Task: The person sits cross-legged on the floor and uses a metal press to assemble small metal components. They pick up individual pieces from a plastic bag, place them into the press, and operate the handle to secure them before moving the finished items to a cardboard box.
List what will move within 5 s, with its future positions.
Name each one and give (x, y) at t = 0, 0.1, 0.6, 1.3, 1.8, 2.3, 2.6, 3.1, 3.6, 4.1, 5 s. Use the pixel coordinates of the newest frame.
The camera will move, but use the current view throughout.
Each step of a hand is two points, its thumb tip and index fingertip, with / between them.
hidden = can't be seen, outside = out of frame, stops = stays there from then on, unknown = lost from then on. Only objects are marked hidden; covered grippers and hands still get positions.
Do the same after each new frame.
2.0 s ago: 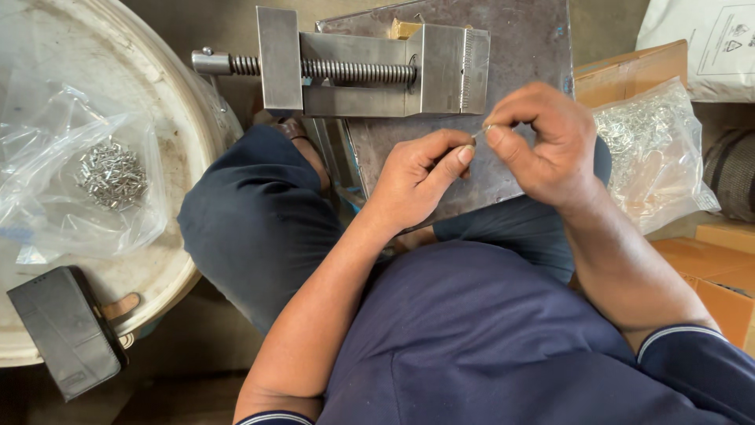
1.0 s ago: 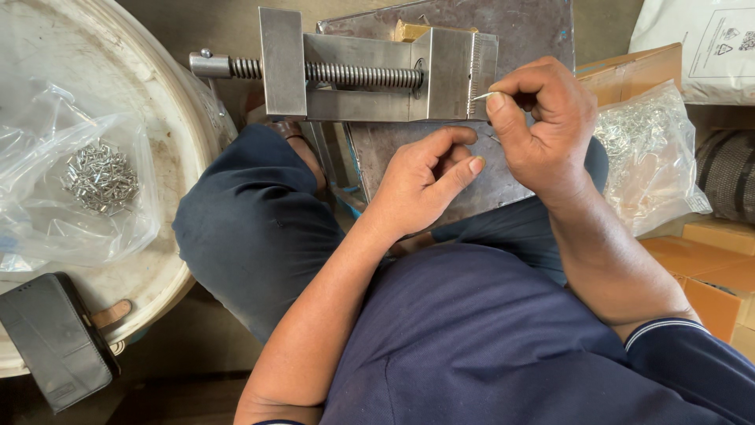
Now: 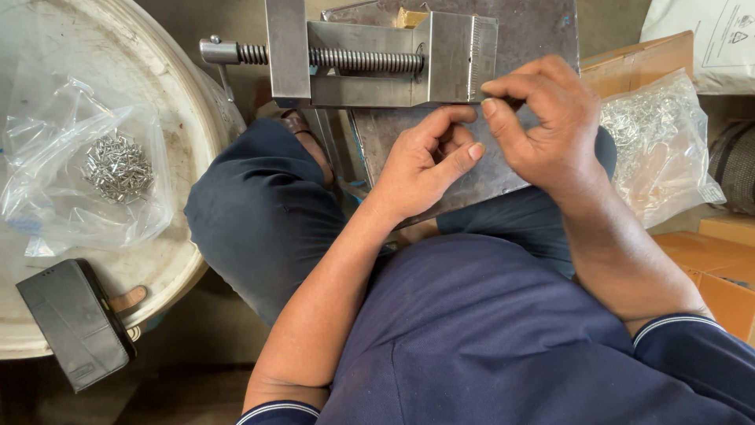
steel screw vise: (377, 61) (377, 61) (377, 61) (377, 61) (377, 61) (377, 61) (377, 61) (377, 61) (377, 61) (395, 61) (412, 59)
small bent metal pin: hidden hidden (512, 99) (468, 142) (481, 104) (469, 94) (469, 93) hidden hidden hidden hidden
left hand: (479, 151)/(479, 120) (479, 152)/(478, 118) (472, 154)/(477, 111) (475, 154)/(473, 156) (465, 146)/(468, 117) (469, 157)/(475, 115) (472, 158)/(477, 115) (453, 144)/(457, 123) (170, 18)/(178, 28) outside outside/(242, 11)
right hand: (492, 100)/(496, 94) (509, 98)/(515, 92) (535, 109)/(540, 102) (488, 142)/(482, 147) (502, 111)/(512, 108) (490, 100)/(497, 99) (484, 98)/(493, 98) (534, 95)/(538, 89) (513, 125)/(554, 72) (293, 200)/(302, 23) (352, 52)/outside

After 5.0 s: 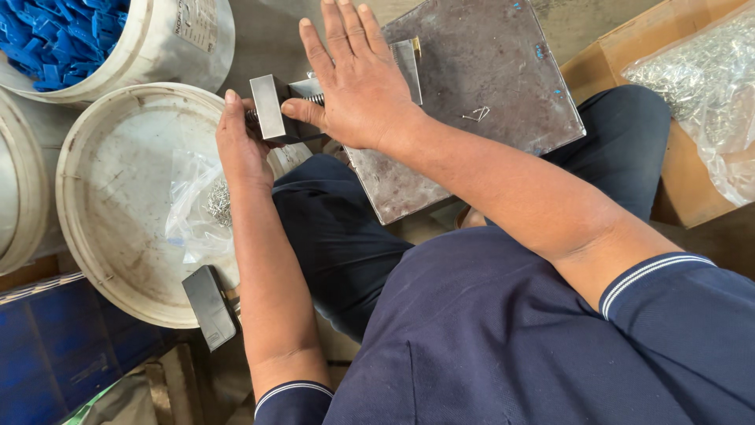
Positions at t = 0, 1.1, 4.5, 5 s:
steel screw vise: (330, 97) (338, 94) (312, 97) (313, 98)
brass bar: (416, 46) hidden (436, 21) (434, 22)
left hand: (226, 94)/(257, 101) (226, 106)/(251, 108) (412, 111)/(331, 42) (413, 114)/(333, 42)
right hand: (285, 106)/(308, 19) (323, 91)/(340, 6) outside/(409, 13) outside/(391, 29)

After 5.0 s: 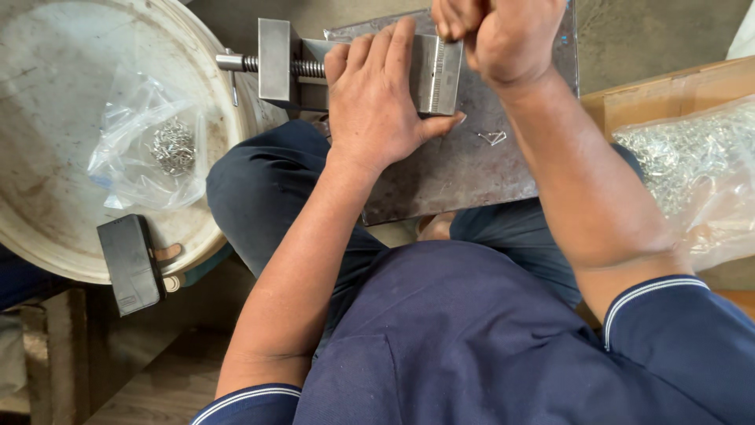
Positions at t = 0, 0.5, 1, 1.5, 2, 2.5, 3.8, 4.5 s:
steel screw vise: (357, 71) (355, 70) (346, 73) (340, 70) (349, 70) (355, 72) (352, 66) (352, 66)
brass bar: (469, 24) (465, 26) (462, 57) (454, 79) (502, 71) (537, 65) (508, 83) (552, 61)
left hand: (458, 122)/(406, 17) (450, 121)/(402, 15) (447, 114)/(398, 25) (440, 110)/(396, 41) (449, 115)/(401, 23) (448, 117)/(410, 16) (350, 19)/outside (382, 21)/outside
right hand: outside/(472, 27) outside/(468, 34) (462, 16)/(447, 68) (452, 38)/(444, 86) (455, 17)/(448, 63) (593, 15)/(555, 57) (520, 50)/(508, 74) (534, 64)/(538, 62)

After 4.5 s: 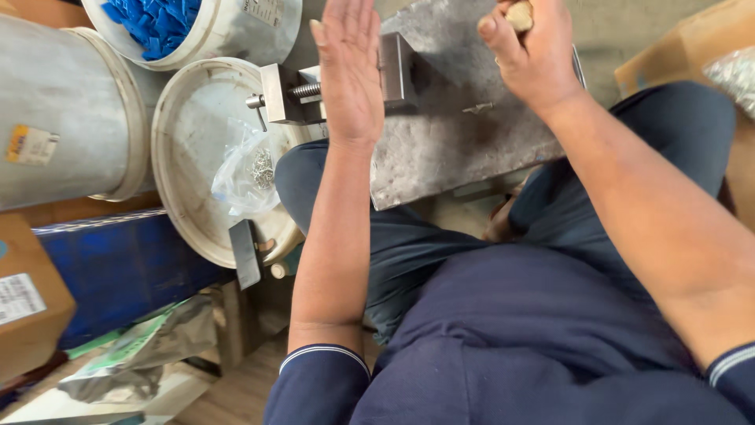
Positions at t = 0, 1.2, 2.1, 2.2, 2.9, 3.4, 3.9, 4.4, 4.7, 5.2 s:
steel screw vise: (334, 85) (334, 85) (334, 85) (334, 85) (342, 70) (346, 68) (355, 57) (338, 60) stops
brass bar: (519, 17) (372, 27) outside outside hidden hidden (425, 16) stops
left hand: (316, 35)/outside (289, 45)/outside (261, 60)/(257, 19) (208, 82)/(202, 58) (209, 78)/(230, 45) (212, 59)/(243, 48) (258, 53)/(264, 57) (244, 90)/(249, 85) (244, 100)/(215, 83) (349, 111)/(401, 115)
right hand: (480, 27)/(505, 22) (340, 26)/(364, 30) unknown

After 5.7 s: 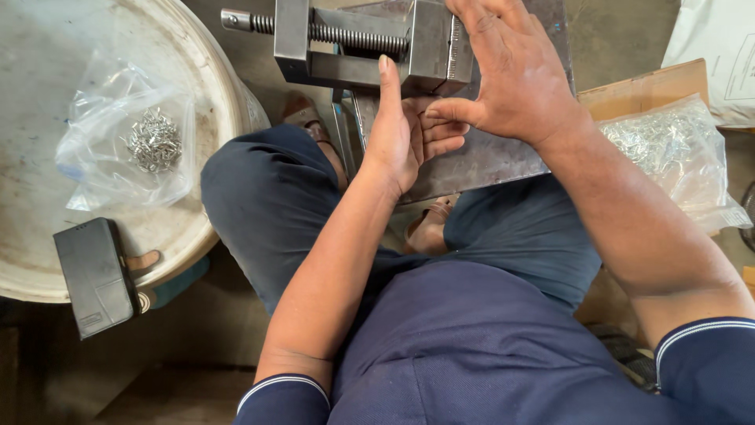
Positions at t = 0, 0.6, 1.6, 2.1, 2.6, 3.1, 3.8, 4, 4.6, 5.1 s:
steel screw vise: (372, 42) (377, 49) (389, 44) (389, 44) (389, 44) (388, 48) (389, 38) (389, 37) (384, 39) (396, 44)
bunch of small metal pins: (454, 47) (426, 110) (428, 108) (189, 131) hidden hidden hidden hidden hidden hidden
left hand: (379, 63)/(456, 104) (370, 42)/(448, 90) (431, 81)/(440, 87) (173, 102)/(195, 109) (105, 90)/(117, 102) outside/(263, 13) (208, 2)/(236, 15) outside outside (216, 27)/(221, 26)
right hand: (432, 116)/outside (430, 163)/(456, 56) (518, 117)/(520, 96) (522, 104)/(518, 84) (516, 109)/(514, 92) (533, 133)/(531, 114) (543, 119)/(539, 100) (541, 120)/(537, 102) (537, 121)/(534, 103) (526, 117)/(526, 110)

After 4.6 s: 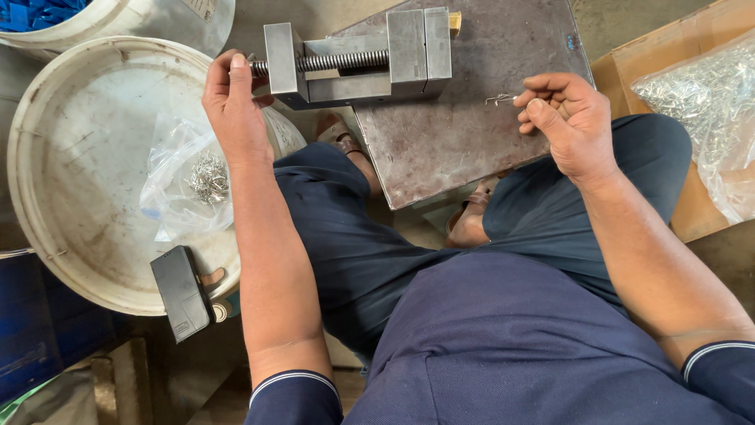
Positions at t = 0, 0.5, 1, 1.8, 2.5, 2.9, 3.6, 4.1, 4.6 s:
small bent metal pin: hidden hidden (498, 101) (457, 74) (412, 41) (412, 41) (412, 41) (412, 41) hidden
small bent metal pin: hidden hidden hidden hidden hidden (500, 105) (490, 101) (473, 101) (429, 37)
left hand: (235, 57)/(245, 54) (213, 90)/(220, 86) (475, 119)/(469, 109) (464, 102)/(471, 122) (471, 106)/(478, 120) (464, 110)/(469, 119) (475, 115)/(477, 106) (463, 103)/(469, 124) (475, 112)/(479, 125)
right hand: (532, 102)/(529, 83) (528, 98)/(527, 90) (508, 108)/(515, 105) (479, 74)/(492, 73) (474, 43)/(466, 32) (518, 106)/(519, 99) (502, 92)/(500, 96) (478, 100)/(482, 95) (442, 31)/(444, 27)

